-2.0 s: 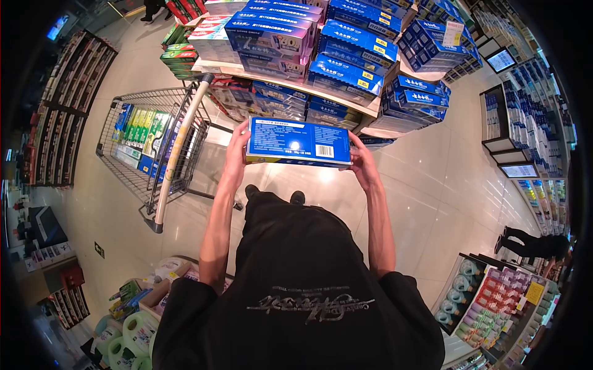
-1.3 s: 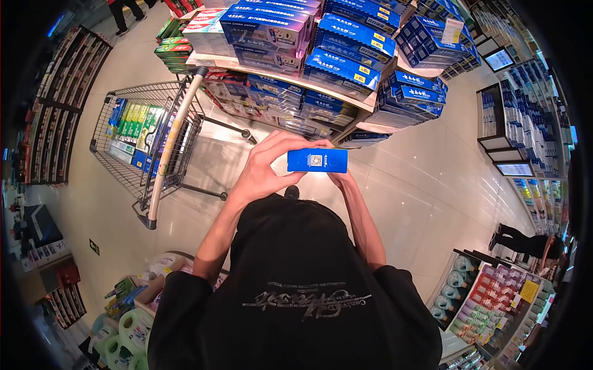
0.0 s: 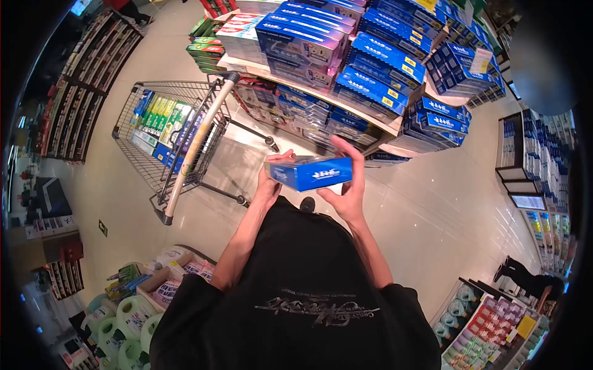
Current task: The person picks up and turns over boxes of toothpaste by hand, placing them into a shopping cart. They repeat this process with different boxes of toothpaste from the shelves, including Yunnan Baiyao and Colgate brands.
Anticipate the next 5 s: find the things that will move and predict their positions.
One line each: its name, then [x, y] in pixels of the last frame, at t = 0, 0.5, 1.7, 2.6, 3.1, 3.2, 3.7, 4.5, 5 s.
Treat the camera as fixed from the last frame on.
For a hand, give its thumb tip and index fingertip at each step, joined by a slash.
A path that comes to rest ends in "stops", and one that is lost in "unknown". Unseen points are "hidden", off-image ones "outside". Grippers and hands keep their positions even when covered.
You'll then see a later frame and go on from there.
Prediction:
blue and yellow Yunnan Baiyao toothpaste box: [309, 172] [318, 164] [166, 123] [153, 57] stops
metal wire shopping cart: [172, 137] [172, 137] [172, 137] [172, 137] [163, 133] [163, 137] [155, 139] [119, 122] [121, 101]
left hand: [288, 169]/[283, 155] [256, 193]/[251, 172] [144, 123]/[145, 125] [152, 102]/[146, 98] [203, 149]/[191, 144] [203, 148]/[192, 149] [180, 162]/[171, 164] [131, 138]/[127, 142] [115, 125]/[112, 127]
right hand: [315, 188]/[341, 142] [323, 163]/[321, 152] [319, 175]/[318, 171] [309, 184]/[312, 183] [310, 212]/[312, 214] [313, 218]/[314, 219] [313, 236]/[314, 237] [264, 225]/[267, 227] [248, 208]/[253, 211]

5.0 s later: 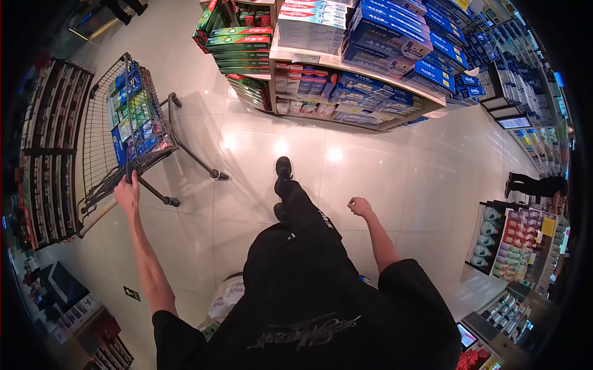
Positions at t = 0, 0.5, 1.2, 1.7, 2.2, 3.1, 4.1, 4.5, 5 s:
metal wire shopping cart: [128, 134] [132, 111] [132, 110] [131, 108] [132, 107] [123, 112] stops
dark blue Colgate toothpaste box: hidden hidden hidden [327, 90] [327, 85] [287, 93] [198, 110] [216, 121] [225, 132]
left hand: [134, 171]/[128, 176] [120, 144]/[113, 151] [117, 148]/[111, 151] [115, 153]/[109, 150] [114, 151]/[108, 149] [148, 122]/[141, 111] [168, 124]/[157, 99] [184, 155]/[172, 134] [214, 183]/[206, 157]
right hand: [348, 205]/[350, 206] [328, 112]/[328, 105] [326, 77]/[330, 76] [330, 82]/[332, 78] [330, 88]/[330, 81] [306, 103]/[318, 90] [229, 130]/[241, 91] [256, 104]/[256, 79] [250, 95]/[236, 78]

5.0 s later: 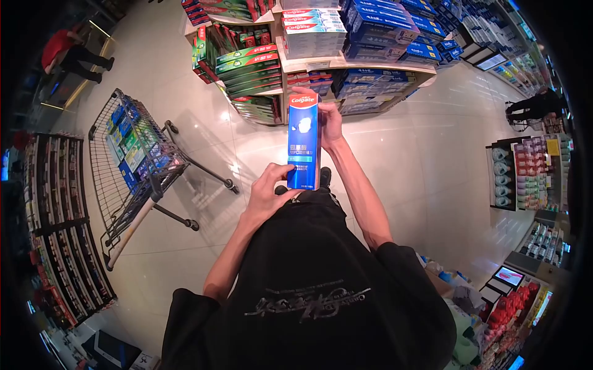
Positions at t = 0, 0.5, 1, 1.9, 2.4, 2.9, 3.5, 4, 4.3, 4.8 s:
dark blue Colgate toothpaste box: [303, 140] [296, 133] [291, 133] [268, 119] [274, 125] [266, 131] [277, 129] [280, 134] [284, 125] [282, 140]
left hand: [300, 190]/[291, 167] [288, 181]/[273, 158] [288, 182]/[275, 165] [221, 134]/[220, 117] [225, 138]/[227, 128] [213, 131]/[229, 128] [239, 136]/[246, 139] [267, 144]/[263, 136] [264, 143]/[246, 116] [260, 159]/[274, 136]
right hand: [321, 103]/[294, 90] [320, 86]/[293, 82] [306, 88]/[295, 87] [315, 109]/[304, 98] [320, 103]/[311, 111] [309, 109]/[299, 117] [309, 114]/[298, 120] [295, 127]/[287, 135] [325, 114]/[312, 114] [286, 160]/[293, 120]

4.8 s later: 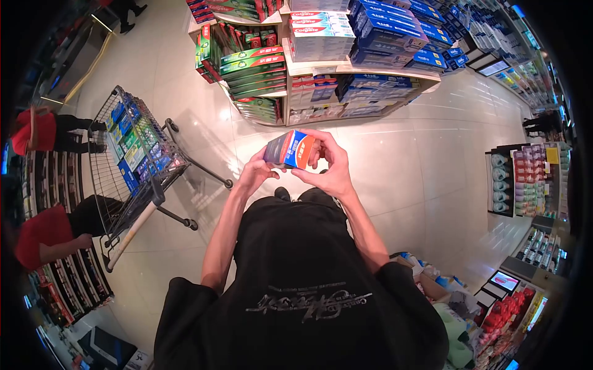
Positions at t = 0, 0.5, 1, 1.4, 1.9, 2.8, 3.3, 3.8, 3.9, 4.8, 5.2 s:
dark blue Colgate toothpaste box: [290, 150] [286, 153] [304, 147] [270, 139] [97, 154] [113, 181] [122, 174] [133, 185] [135, 185] [134, 179] [137, 184]
left hand: [267, 168]/[280, 144] [273, 172]/[290, 152] [295, 185]/[270, 140] [263, 168]/[257, 135] [106, 165]/[96, 163] [120, 186]/[112, 184] [128, 177]/[121, 170] [138, 182]/[131, 176] [139, 181]/[132, 177] [138, 174]/[132, 173] [138, 180]/[136, 177]
right hand: [295, 172]/[303, 131] [283, 174]/[288, 134] [304, 156]/[312, 139] [275, 156]/[274, 141] [310, 150]/[311, 148] [280, 151]/[283, 149] [275, 154]/[280, 152] stops

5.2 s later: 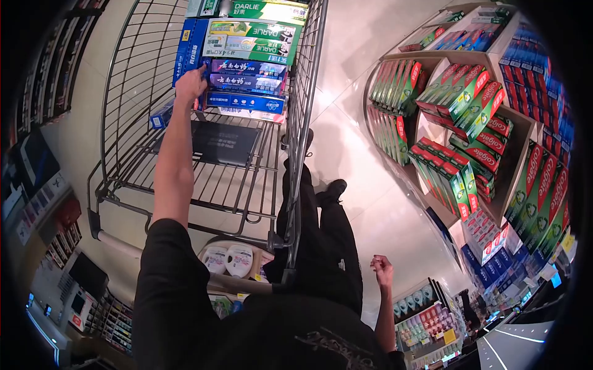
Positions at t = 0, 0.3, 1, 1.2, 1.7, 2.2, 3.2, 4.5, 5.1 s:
metal wire shopping cart: [218, 111] [218, 111] [350, 242] [340, 218] [358, 197] [353, 187] [357, 189] [357, 321] outside
white and red Colgate toothpaste box: hidden hidden hidden hidden hidden hidden [425, 213] [412, 302] [409, 345]
left hand: [202, 78]/[203, 67] [168, 69]/[169, 60] [307, 288]/[315, 290] [300, 275]/[288, 262] [300, 276]/[295, 260] [299, 275]/[290, 254] [305, 275]/[301, 259] [352, 287]/[339, 281] [399, 351]/[415, 342]
right hand: [374, 259]/[375, 257] [373, 255]/[373, 253] [355, 257]/[356, 255] [374, 248]/[376, 245] [423, 222]/[435, 218] [433, 225]/[448, 225] [424, 218]/[428, 214] [414, 312]/[418, 305] [417, 348]/[424, 339]

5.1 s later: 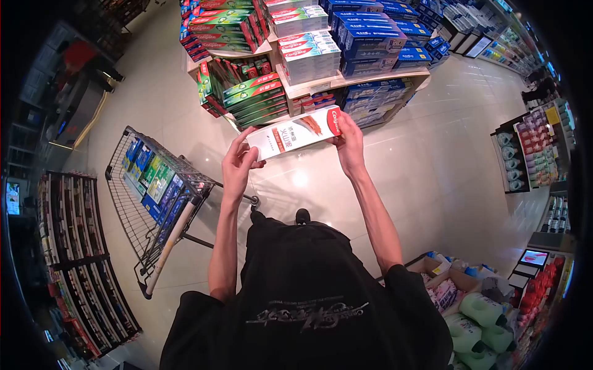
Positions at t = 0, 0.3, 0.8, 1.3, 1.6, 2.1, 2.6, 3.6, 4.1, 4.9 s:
white and red Colgate toothpaste box: [295, 133] [289, 147] [292, 157] [286, 146] [287, 149] [287, 148] [283, 146] [285, 159] [294, 167] [288, 158]
left hand: [257, 148]/[250, 129] [266, 183]/[258, 167] [289, 202]/[274, 182] [255, 168]/[249, 151] [252, 167]/[247, 147] [250, 169]/[247, 151] [250, 166]/[238, 142] [255, 179]/[246, 154] [295, 180]/[279, 144] [254, 175]/[242, 147]
right hand: [339, 117]/[330, 111] [325, 113]/[315, 108] [310, 109]/[305, 119] [323, 136]/[318, 120] [325, 152]/[319, 130] [325, 149]/[320, 121] [323, 143]/[321, 123] [321, 160]/[316, 139] [296, 172]/[295, 156] [325, 165]/[323, 148]

